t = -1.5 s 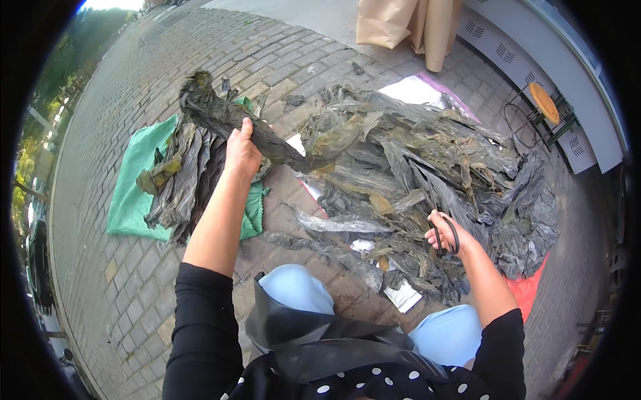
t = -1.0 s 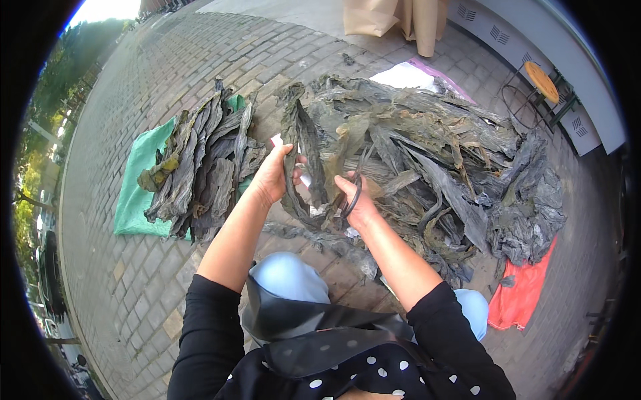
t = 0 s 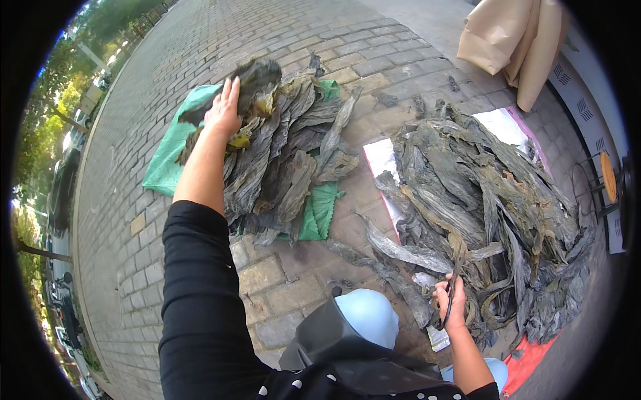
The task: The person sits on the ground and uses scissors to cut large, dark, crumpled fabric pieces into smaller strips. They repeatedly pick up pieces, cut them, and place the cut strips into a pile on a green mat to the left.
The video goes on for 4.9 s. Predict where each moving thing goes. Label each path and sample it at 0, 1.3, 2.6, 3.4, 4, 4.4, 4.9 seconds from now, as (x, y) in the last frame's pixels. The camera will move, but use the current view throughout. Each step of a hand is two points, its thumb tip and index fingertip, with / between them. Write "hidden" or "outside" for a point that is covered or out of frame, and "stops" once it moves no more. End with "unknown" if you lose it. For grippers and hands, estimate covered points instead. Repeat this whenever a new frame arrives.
black-handled scissors: (451, 290) (534, 334) (541, 340) (534, 319) (538, 322) (532, 313) (546, 294)
flat gray seaweed strip: hidden (499, 266) (502, 254) (553, 245) (515, 241) hidden hidden
long crumpled green seaweed sheet: hidden hidden hidden hidden (489, 218) (517, 230) (544, 192)
left hand: (237, 120)/(238, 77) (494, 273)/(503, 254) (505, 231)/(505, 229) (550, 247)/(550, 243) (474, 213)/(484, 209) (505, 204)/(508, 198) (454, 82)/(453, 73)
right hand: (439, 289)/(446, 277) (539, 330)/(536, 321) (549, 332)/(549, 325) (547, 310)/(543, 303) (552, 311)/(549, 305) (529, 303)/(540, 294) (547, 289)/(549, 287)

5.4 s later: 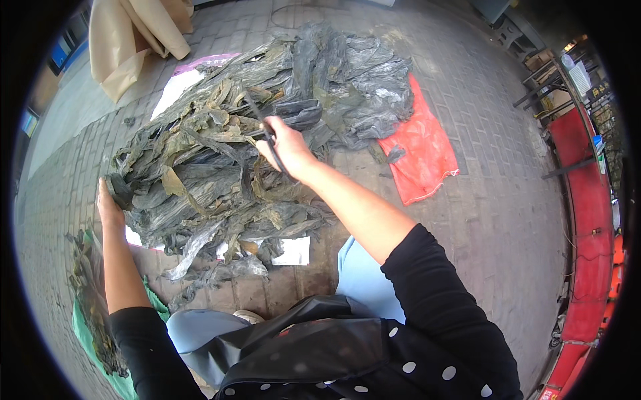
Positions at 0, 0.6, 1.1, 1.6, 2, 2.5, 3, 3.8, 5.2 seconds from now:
black-handled scissors: (268, 135) (224, 174) (152, 186) (94, 177) (138, 99) outside (224, 89) outside (170, 200)
long crumpled green seaweed sheet: (190, 150) (49, 195) (64, 215) (71, 169) (117, 158) (201, 88) (213, 137) outside (66, 194)
right hand: (257, 144)/(265, 127) (218, 198)/(215, 167) (151, 195)/(149, 170) (91, 179)/(91, 157) (127, 103)/(129, 91) outside (205, 95)/(211, 74) outside (160, 207)/(166, 192)

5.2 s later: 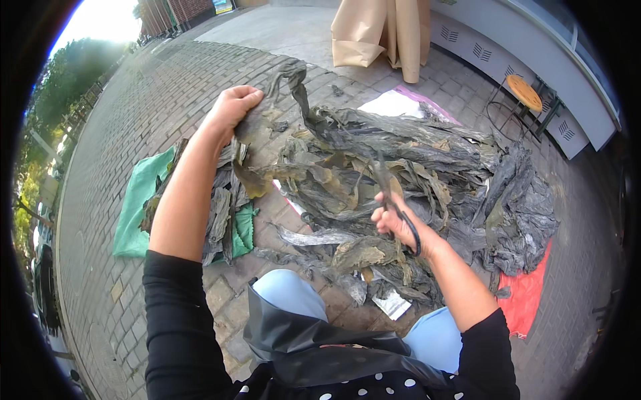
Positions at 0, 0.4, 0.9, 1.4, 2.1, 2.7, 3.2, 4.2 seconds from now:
black-handled scissors: (393, 205) (359, 181) (367, 202) (383, 240) (395, 281) stops
long crumpled green seaweed sheet: (290, 100) (327, 157) (335, 174) (363, 198) (250, 88) (333, 67) (242, 73) (178, 183)
left hand: (254, 90)/(255, 96) (315, 150)/(310, 143) (336, 164)/(335, 163) (353, 217)/(348, 215) (214, 44)/(221, 39) (273, 17)/outside (264, 80)/(263, 74) (192, 198)/(175, 187)
right hand: (389, 206)/(383, 192) (353, 179)/(345, 180) (361, 202)/(356, 213) (381, 237)/(372, 247) (391, 226)/(403, 201) (308, 12)/(310, 6) outside (320, 229)/(323, 227)

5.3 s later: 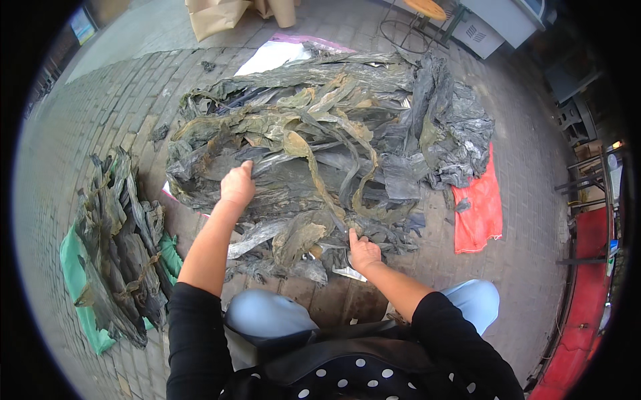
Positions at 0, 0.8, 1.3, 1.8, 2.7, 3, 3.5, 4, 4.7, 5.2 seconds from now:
black-handled scissors: (352, 230) (397, 167) (394, 1) (353, 172) (277, 150) (264, 159) (252, 190) (296, 133) (205, 113) (326, 196)
long dark green seaweed strip: (270, 162) (231, 49) outside (279, 23) (232, 114) (228, 151) (214, 196) (199, 177) (150, 153) (177, 204)
left hand: (250, 180)/(251, 160) (191, 18)/(197, 6) outside (253, 40)/(243, 33) (238, 145)/(211, 117) (227, 181)/(212, 145) (208, 211)/(209, 178) (195, 193)/(194, 183) (127, 113)/(119, 115) (191, 217)/(175, 213)
right hand: (351, 256)/(355, 230) (389, 171)/(366, 157) outside (360, 168)/(325, 160) (275, 165)/(279, 170) (254, 172)/(269, 180) (246, 205)/(246, 196) (281, 156)/(274, 148) (191, 137)/(190, 112) (317, 215)/(314, 198)

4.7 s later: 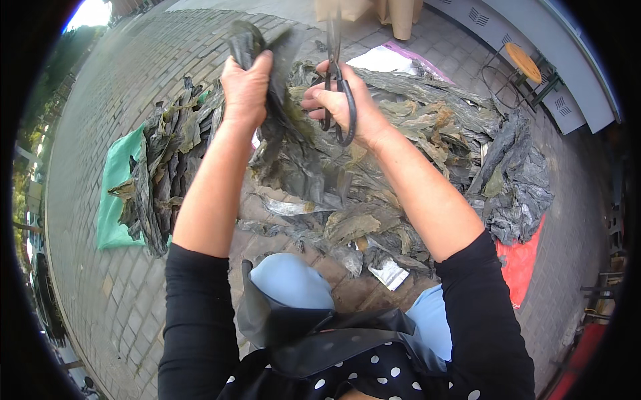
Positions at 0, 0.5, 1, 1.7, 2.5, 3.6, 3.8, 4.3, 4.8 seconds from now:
black-handled scissors: (335, 80) (396, 196) (381, 204) (380, 223) (378, 244) stops
long dark green seaweed strip: (270, 90) (261, 148) (182, 124) (263, 121) (376, 139) (387, 122) (389, 130) (324, 84) (100, 126)
left hand: (265, 48)/(253, 47) (270, 164)/(254, 155) (149, 93)/(153, 92) (166, 68)/(179, 77) (374, 141)/(364, 124) (357, 185)/(360, 172) (324, 196)/(331, 186) (318, 136)/(306, 119) (120, 133)/(95, 139)
right hand: (317, 93)/(320, 73) (382, 208)/(385, 193) (379, 216)/(383, 193) (348, 176)/(344, 163) (395, 171)/(404, 154) (415, 77)/(409, 72) (401, 109)/(404, 101) (303, 96)/(303, 86) (325, 176)/(329, 164)

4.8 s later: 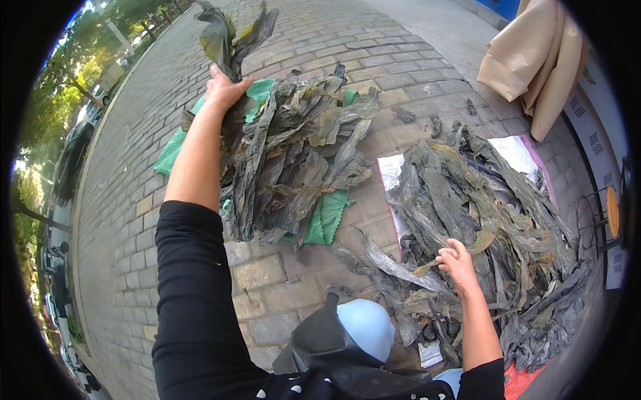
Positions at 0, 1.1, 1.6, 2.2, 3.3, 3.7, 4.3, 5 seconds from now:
black-handled scissors: (437, 328) hidden hidden (438, 321) (463, 373) (517, 333) (521, 319) (534, 336)
long dark green seaweed strip: (230, 60) (285, 107) (323, 116) (323, 116) hidden hidden hidden hidden
narrow gray seaweed strip: hidden hidden hidden (496, 282) (494, 250) (462, 192) hidden hidden
left hand: (255, 84)/(218, 71) (308, 139)/(285, 109) (339, 180)/(351, 165) (426, 288)/(432, 269) (501, 238)/(504, 232) (450, 186)/(455, 176) (416, 315)/(414, 299) (495, 260)/(497, 257)
right hand: (442, 254)/(447, 241) (426, 286)/(440, 265) (434, 318)/(442, 306) (435, 333)/(437, 320) (460, 385)/(456, 379) (507, 346)/(512, 345) (514, 321)/(518, 317) (528, 340)/(532, 324)

